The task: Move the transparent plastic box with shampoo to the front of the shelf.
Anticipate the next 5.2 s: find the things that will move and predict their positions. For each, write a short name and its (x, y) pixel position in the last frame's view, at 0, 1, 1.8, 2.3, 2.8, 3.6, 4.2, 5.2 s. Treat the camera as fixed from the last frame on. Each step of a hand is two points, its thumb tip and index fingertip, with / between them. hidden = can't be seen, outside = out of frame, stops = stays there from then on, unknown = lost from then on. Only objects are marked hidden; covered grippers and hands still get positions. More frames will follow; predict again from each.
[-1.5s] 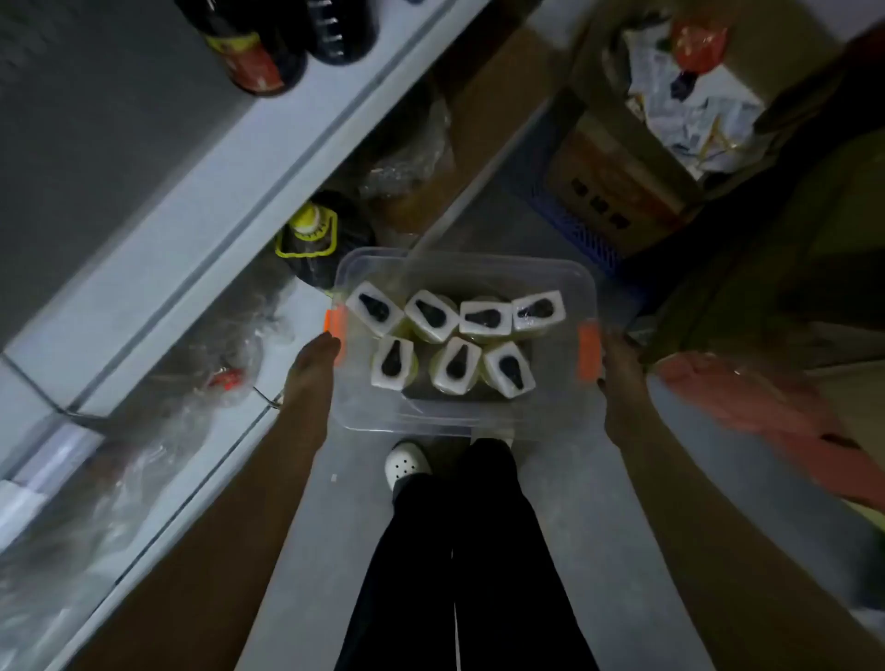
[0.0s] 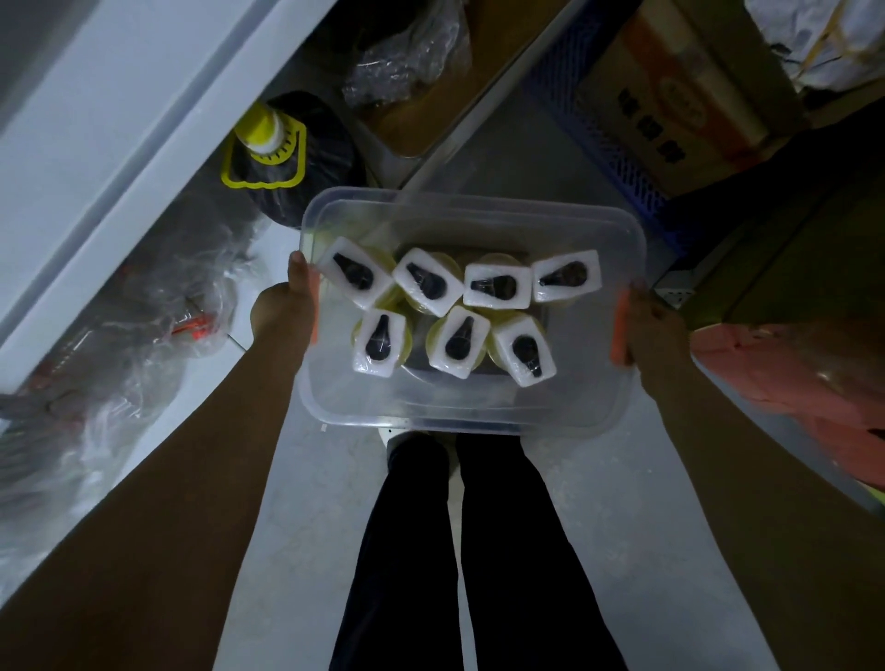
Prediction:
transparent plastic box with orange handles: (470, 315) outside outside outside outside outside outside outside
yellow shampoo bottle with white cap: (458, 343) outside outside outside outside outside outside outside
yellow shampoo bottle with white cap: (523, 350) outside outside outside outside outside outside outside
yellow shampoo bottle with white cap: (380, 343) outside outside outside outside outside outside outside
yellow shampoo bottle with white cap: (427, 281) outside outside outside outside outside outside outside
yellow shampoo bottle with white cap: (355, 273) outside outside outside outside outside outside outside
yellow shampoo bottle with white cap: (496, 284) outside outside outside outside outside outside outside
yellow shampoo bottle with white cap: (566, 277) (333, 622) outside outside outside outside outside outside
left hand: (288, 258)/(294, 292) outside outside outside outside outside outside outside
right hand: (640, 277)/(623, 316) (479, 490)/(517, 536) outside outside outside outside outside outside

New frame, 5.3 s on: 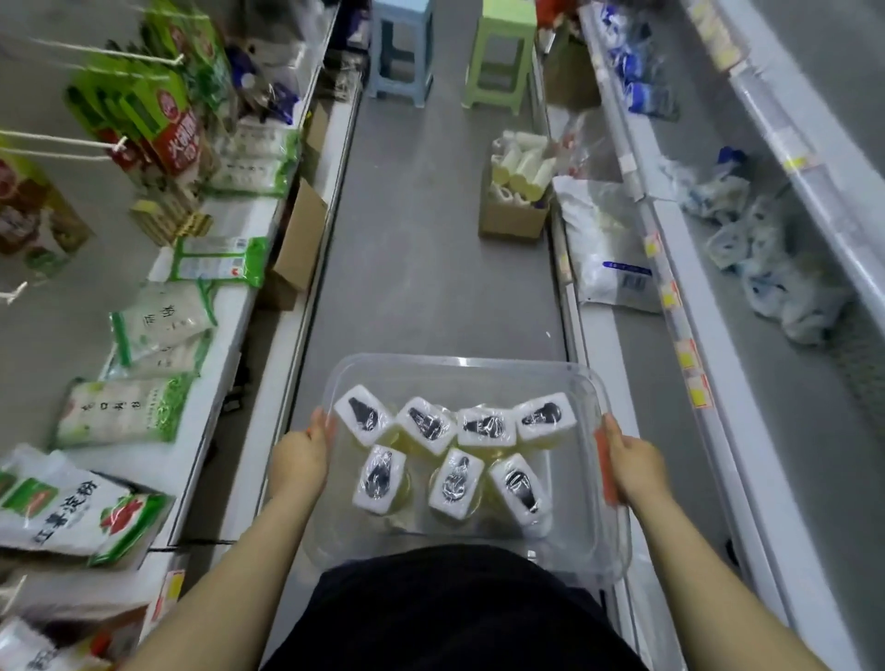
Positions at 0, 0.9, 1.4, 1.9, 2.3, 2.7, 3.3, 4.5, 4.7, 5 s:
transparent plastic box with orange handles: (466, 465) (443, 174) (379, 84) (381, 35) outside (438, 2) (514, 34) (533, 200) (539, 211) (542, 223)
yellow shampoo bottle with white cap: (458, 486) (437, 250) (383, 160) (385, 113) (416, 76) (427, 74) (491, 99) (508, 232) (517, 242) (521, 252)
yellow shampoo bottle with white cap: (517, 490) (477, 245) (424, 164) (420, 116) (447, 84) (453, 94) (497, 126) (507, 253) (515, 263) (521, 272)
yellow shampoo bottle with white cap: (382, 480) (381, 262) (332, 161) (337, 115) (374, 73) (398, 59) (482, 71) (508, 210) (517, 220) (520, 230)
yellow shampoo bottle with white cap: (426, 426) (404, 217) (365, 133) (364, 90) (400, 53) (430, 55) (512, 82) (526, 222) (534, 232) (537, 242)
yellow shampoo bottle with white cap: (365, 415) (355, 224) (327, 134) (329, 92) (367, 51) (408, 46) (508, 65) (528, 207) (536, 217) (539, 227)
yellow shampoo bottle with white cap: (485, 427) (446, 203) (401, 127) (397, 83) (431, 51) (454, 63) (522, 100) (530, 238) (537, 248) (541, 257)
yellow shampoo bottle with white cap: (543, 416) (482, 186) (437, 117) (427, 74) (459, 46) (483, 70) (539, 119) (537, 255) (543, 265) (548, 274)
left hand: (312, 408)/(315, 449) (321, 216)/(328, 257) (299, 118)/(299, 153) (306, 84)/(309, 111) (346, 38)/(346, 58) (394, 31)/(382, 53) (502, 44)/(483, 56) (529, 193)/(514, 199) (534, 205)/(520, 209) (536, 215)/(521, 220)
right hand: (609, 412)/(601, 461) (519, 179)/(529, 205) (479, 111)/(477, 147) (463, 65)/(462, 93) (490, 47)/(485, 70) (515, 63)/(504, 94) (555, 132)/(533, 150) (545, 269)/(525, 268) (550, 279)/(531, 279) (556, 287)/(538, 285)

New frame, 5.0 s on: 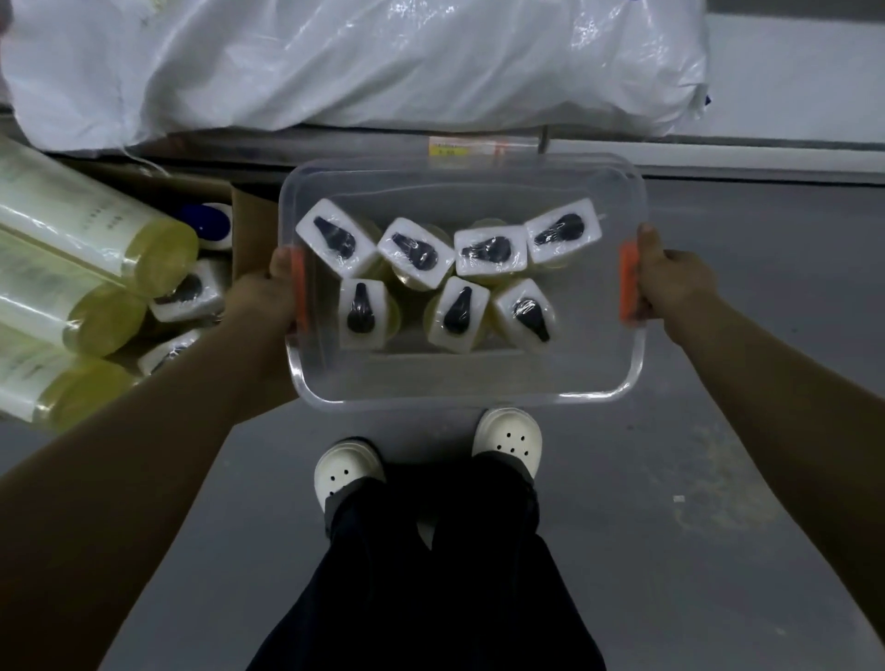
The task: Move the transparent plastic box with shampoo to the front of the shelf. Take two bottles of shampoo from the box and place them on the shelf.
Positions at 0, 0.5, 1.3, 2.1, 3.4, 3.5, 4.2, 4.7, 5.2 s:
transparent plastic box with orange handles: (465, 284) (465, 294) (463, 333) (463, 333) hidden hidden hidden hidden hidden
left hand: (280, 243)/(290, 292) (304, 273)/(306, 300) (472, 350)/(436, 317) unknown
right hand: (645, 217)/(625, 278) (613, 275)/(631, 276) (504, 333)/(533, 298) unknown

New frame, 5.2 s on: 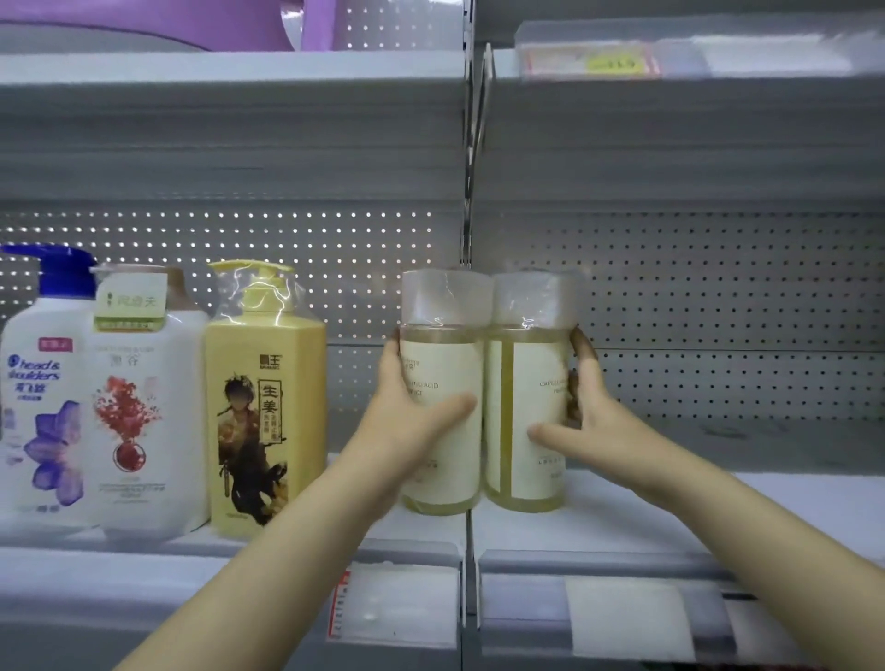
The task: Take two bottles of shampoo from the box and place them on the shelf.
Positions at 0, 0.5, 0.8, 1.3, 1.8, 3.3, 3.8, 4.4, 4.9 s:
yellow shampoo bottle with white cap: (442, 393) (439, 390) (439, 383) (443, 372) (441, 366) (445, 364) (440, 395) stops
yellow shampoo bottle with white cap: (528, 393) (519, 388) (513, 383) (507, 371) (500, 367) (505, 366) (503, 390) stops
left hand: (474, 387)/(418, 330) (463, 466)/(414, 381) (466, 446)/(412, 384) (467, 419)/(429, 383) (463, 409)/(411, 369) (483, 379)/(417, 356) (371, 490)/(368, 406) outside unknown
right hand: (524, 427)/(565, 324) (512, 448)/(556, 336) (496, 441)/(529, 364) (487, 420)/(519, 359) (480, 414)/(514, 354) (500, 365)/(525, 353) (489, 445)/(471, 399) outside outside

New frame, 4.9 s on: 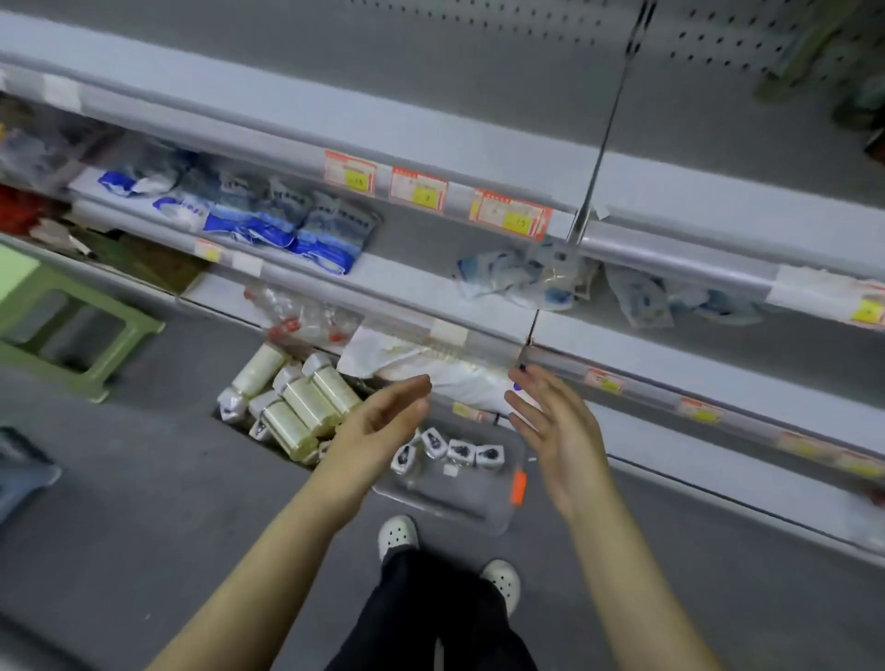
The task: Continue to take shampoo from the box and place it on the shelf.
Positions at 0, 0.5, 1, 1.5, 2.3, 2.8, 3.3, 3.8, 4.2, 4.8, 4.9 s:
yellow shampoo bottle with white cap: (404, 458) (404, 458) (404, 458) (408, 457) (357, 441) (238, 362) (350, 150) hidden hidden hidden hidden
yellow shampoo bottle with white cap: (434, 443) (434, 443) (434, 443) (433, 441) (401, 433) (327, 359) (714, 129) hidden hidden hidden hidden
left hand: (427, 403)/(433, 376) (371, 446)/(369, 431) (392, 476)/(375, 456) (413, 469)/(395, 455) (361, 454)/(351, 431) (240, 352)/(229, 306) unknown
right hand: (536, 382)/(525, 366) (444, 433)/(444, 423) (422, 456)/(431, 441) (426, 454)/(440, 428) (392, 444)/(403, 415) (327, 335)/(359, 288) unknown

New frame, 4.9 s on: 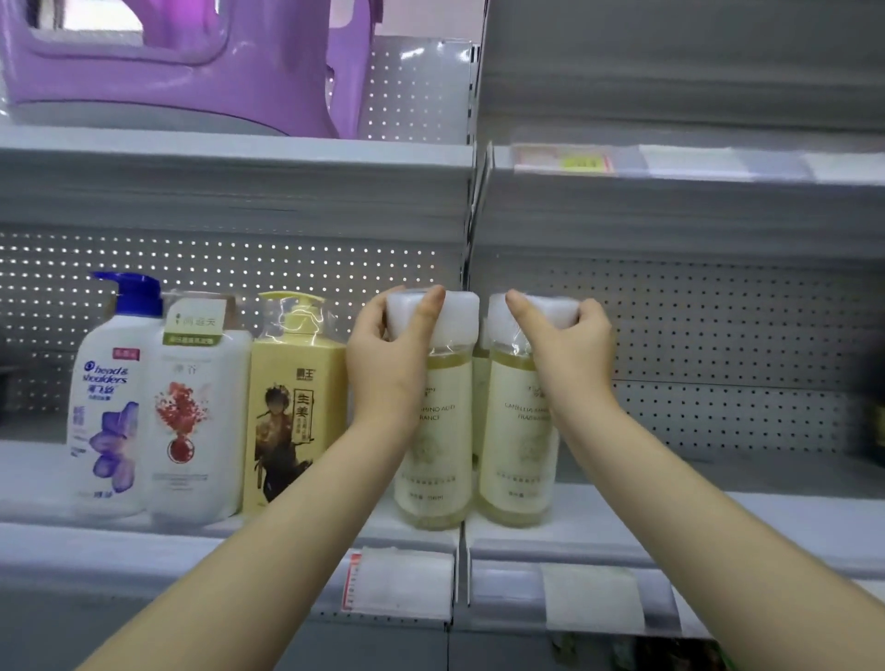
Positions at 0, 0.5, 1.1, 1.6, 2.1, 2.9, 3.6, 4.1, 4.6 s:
yellow shampoo bottle with white cap: (523, 410) (515, 417) (515, 413) (510, 408) (508, 407) (506, 401) (500, 404) (500, 404) hidden
left hand: (439, 287)/(425, 304) (447, 301)/(438, 328) (474, 458)/(414, 387) (458, 469)/(412, 391) (460, 467)/(414, 401) (460, 449)/(416, 397) (466, 414)/(438, 379) outside/(314, 619) outside
right hand: (512, 291)/(549, 318) (512, 295)/(534, 314) (501, 467)/(517, 388) (498, 457)/(516, 388) (501, 458)/(517, 395) (497, 447)/(515, 388) (500, 390)/(517, 365) (433, 645)/(425, 598) outside

